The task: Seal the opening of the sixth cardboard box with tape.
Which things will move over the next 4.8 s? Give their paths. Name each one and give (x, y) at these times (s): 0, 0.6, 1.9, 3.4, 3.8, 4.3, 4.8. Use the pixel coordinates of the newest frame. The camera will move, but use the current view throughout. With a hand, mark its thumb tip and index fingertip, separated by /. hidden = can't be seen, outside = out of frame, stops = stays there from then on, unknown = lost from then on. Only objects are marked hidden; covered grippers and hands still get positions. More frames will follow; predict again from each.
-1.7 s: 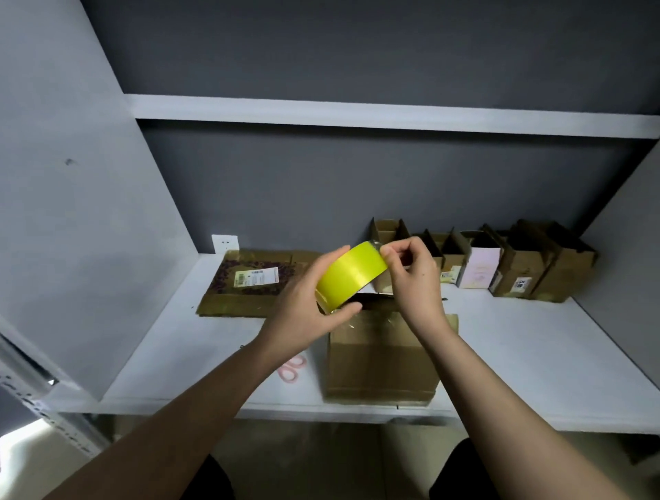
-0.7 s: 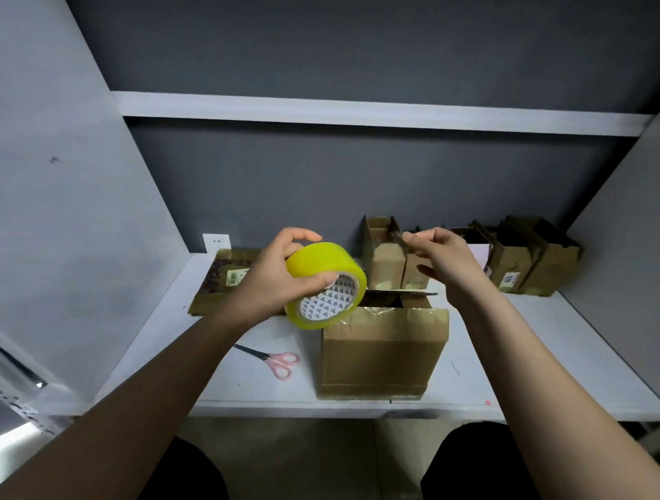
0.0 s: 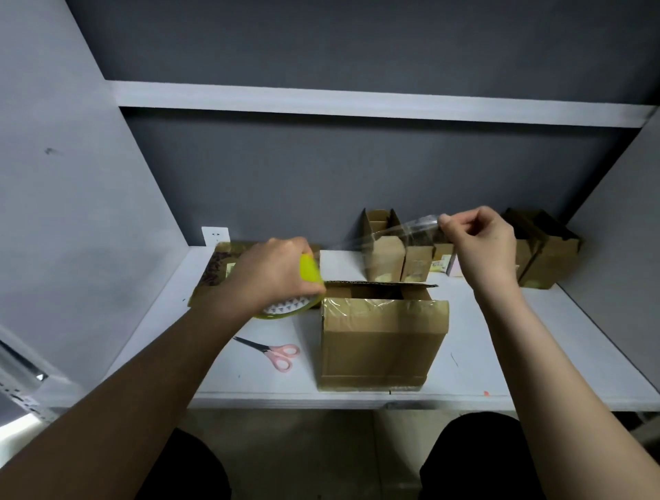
yellow tape roll: (294, 285) (309, 275) (321, 273) (333, 280) (339, 282) stops
left hand: (326, 283)/(308, 249) (335, 274)/(317, 242) (341, 254)/(331, 251) (359, 262)/(344, 262) (363, 265)/(351, 263) stops
right hand: (444, 214)/(451, 227) (460, 239)/(465, 253) (443, 258)/(449, 265) (445, 267)/(446, 274) (446, 290)/(452, 301) (439, 294)/(444, 306) (432, 299)/(421, 309)

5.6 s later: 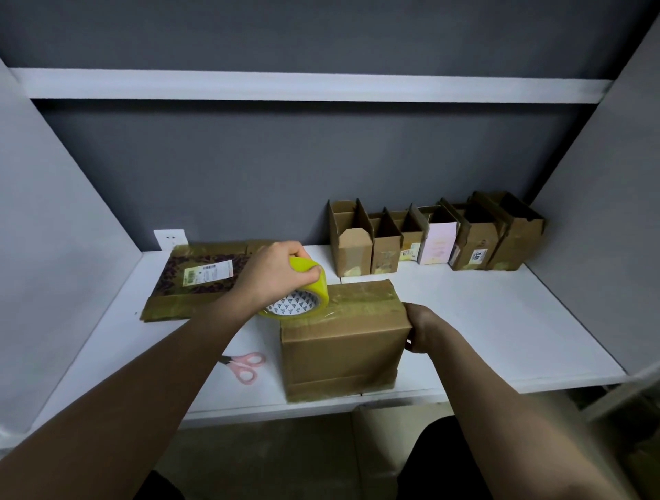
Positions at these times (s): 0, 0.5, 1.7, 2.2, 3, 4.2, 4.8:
yellow tape roll: (295, 289) (295, 290) (290, 293) (264, 296) (255, 298) (274, 339) (296, 352)
brown cardboard box with white shipping label: (343, 339) (340, 340) (341, 339) (339, 335) (340, 335) (351, 328) (357, 316)
left hand: (319, 270)/(307, 269) (320, 271)/(307, 269) (313, 298)/(313, 276) (300, 299)/(304, 278) (285, 307)/(289, 284) (295, 341)/(291, 313) (293, 325)/(294, 315)
right hand: (393, 307)/(389, 313) (356, 334)/(383, 277) (339, 336)/(355, 283) (303, 346)/(323, 282) (307, 339)/(332, 311) (283, 334)/(296, 294) (310, 308)/(326, 275)

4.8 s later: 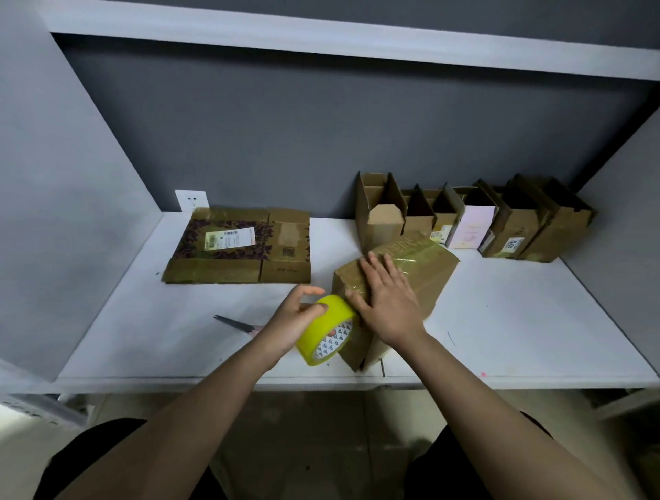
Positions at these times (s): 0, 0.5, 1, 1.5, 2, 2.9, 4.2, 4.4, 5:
yellow tape roll: (327, 330) (315, 330) (324, 339) (324, 320) (325, 318) (318, 284) (332, 340) (322, 341) (316, 336)
pink-handled scissors: (244, 328) (244, 328) (244, 328) (244, 328) (244, 328) (244, 328) (394, 363) (398, 363) (387, 339)
brown cardboard box with white shipping label: (393, 298) (390, 297) (389, 296) (400, 288) (401, 288) (389, 284) stops
left hand: (325, 302)/(326, 291) (340, 299)/(315, 313) (338, 311)/(331, 324) (335, 296)/(332, 296) (340, 332)/(329, 297) (315, 289)/(319, 264) (346, 332)/(333, 299) (342, 308)/(336, 301) (332, 301)/(338, 302)
right hand: (344, 286)/(361, 252) (345, 284)/(362, 251) (343, 283)/(362, 249) (348, 273)/(373, 243) (350, 273)/(372, 244) (299, 341)/(291, 338) (398, 385)/(396, 389) (405, 376)/(404, 381) (391, 349)/(408, 372)

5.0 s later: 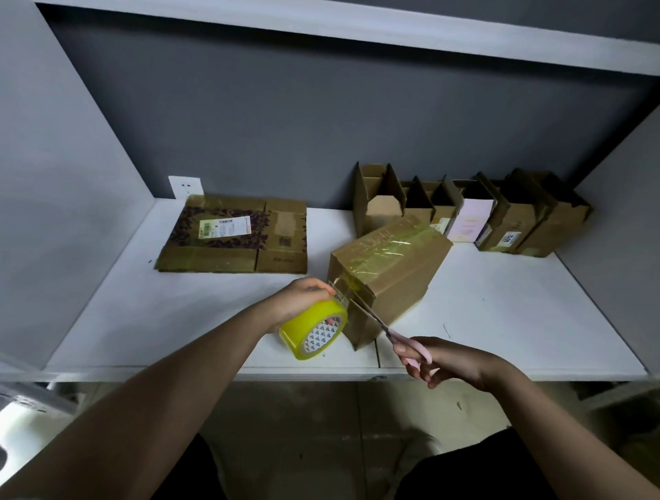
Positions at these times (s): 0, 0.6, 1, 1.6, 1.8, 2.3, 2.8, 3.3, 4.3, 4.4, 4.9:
yellow tape roll: (313, 327) (311, 324) (311, 324) (297, 325) (292, 335) (190, 356) (176, 337) (199, 328) (211, 312) (209, 312) (180, 310)
pink-handled scissors: (388, 331) (375, 314) (375, 314) (370, 320) (366, 326) (292, 320) (241, 325) (234, 328) stops
left hand: (330, 292)/(336, 293) (331, 292)/(334, 292) (331, 290)/(335, 292) (327, 295)/(328, 300) (320, 299)/(322, 305) (214, 309)/(221, 309) (194, 297)/(198, 290) (220, 296)/(226, 284) (222, 295)/(213, 267) (220, 295)/(210, 266) (195, 307)/(183, 278)
right hand: (390, 341)/(406, 364) (372, 329)/(398, 342) (373, 329)/(399, 344) (373, 327)/(402, 345) (370, 337)/(389, 358) (300, 342)/(311, 348) (246, 319)/(256, 316) (236, 282)/(236, 273) (232, 281)/(226, 280) (231, 279)/(226, 280) (253, 276)/(245, 271)

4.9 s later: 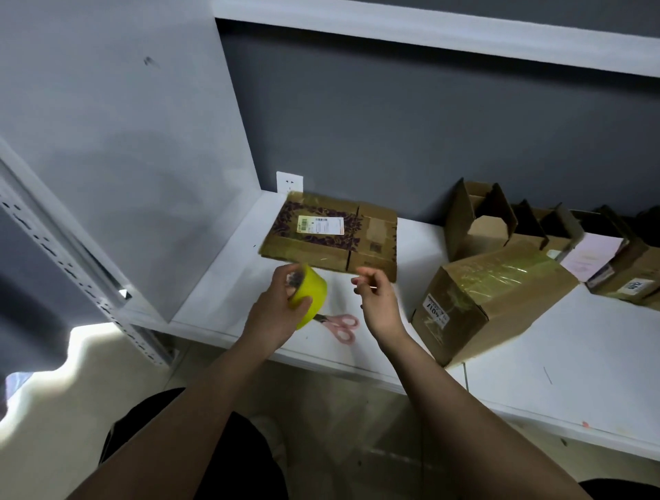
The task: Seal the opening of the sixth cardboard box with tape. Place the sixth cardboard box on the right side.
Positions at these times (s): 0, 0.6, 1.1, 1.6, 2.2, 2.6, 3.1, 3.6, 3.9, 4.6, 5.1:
yellow tape roll: (304, 296) (255, 297) (257, 303) stops
brown cardboard box with white shipping label: (489, 300) (489, 300) (489, 304) (475, 295) (429, 285) (429, 283) (431, 279) (437, 287) (435, 284) (450, 283) (438, 278)
left hand: (310, 295)/(303, 267) (275, 311)/(267, 286) (451, 346)/(412, 276) (504, 322)/(463, 242) (488, 326)/(473, 248) (489, 326)/(469, 244) (487, 324)/(466, 242) (493, 334)/(479, 253) (492, 328)/(476, 248) (486, 338)/(477, 251) (423, 255)/(394, 236)
right hand: (362, 276)/(355, 270) (356, 302)/(348, 301) (478, 282)/(473, 267) (528, 263)/(512, 246) (499, 267)/(488, 256) (514, 262)/(511, 241) (486, 292)/(502, 243) (520, 263)/(506, 243) (517, 258)/(500, 239) (557, 257)/(543, 269) (505, 276)/(530, 258)

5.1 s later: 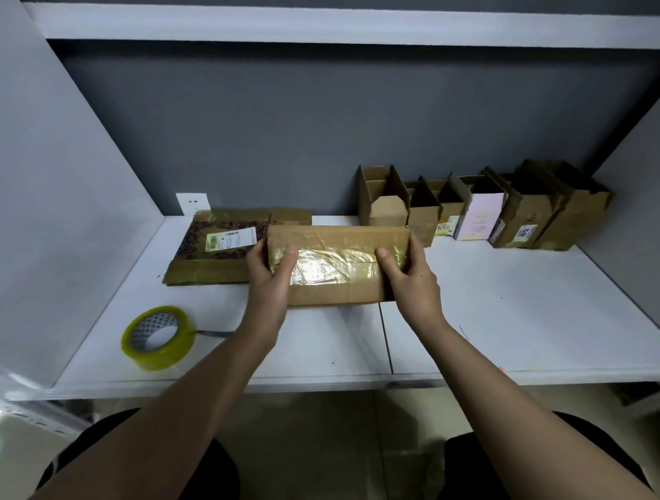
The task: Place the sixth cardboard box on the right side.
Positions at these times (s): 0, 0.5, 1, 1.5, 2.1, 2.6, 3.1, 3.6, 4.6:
brown cardboard box with white shipping label: (337, 265) (332, 254) (339, 247) (347, 251) (354, 288) (354, 295) (354, 298) (345, 300) (344, 207)
left hand: (292, 245)/(268, 232) (283, 248)/(285, 243) (291, 252)/(283, 231) (308, 270)/(310, 264) (311, 334)/(299, 300) (307, 282)/(299, 258) (379, 307)/(329, 291) (329, 297)/(325, 265) (330, 212)/(328, 192)
right hand: (381, 247)/(406, 226) (390, 245)/(402, 211) (397, 245)/(413, 213) (401, 275)/(406, 256) (390, 336)/(407, 300) (378, 328)/(401, 277) (413, 280)/(415, 245) (379, 304)/(371, 279) (372, 219)/(367, 195)

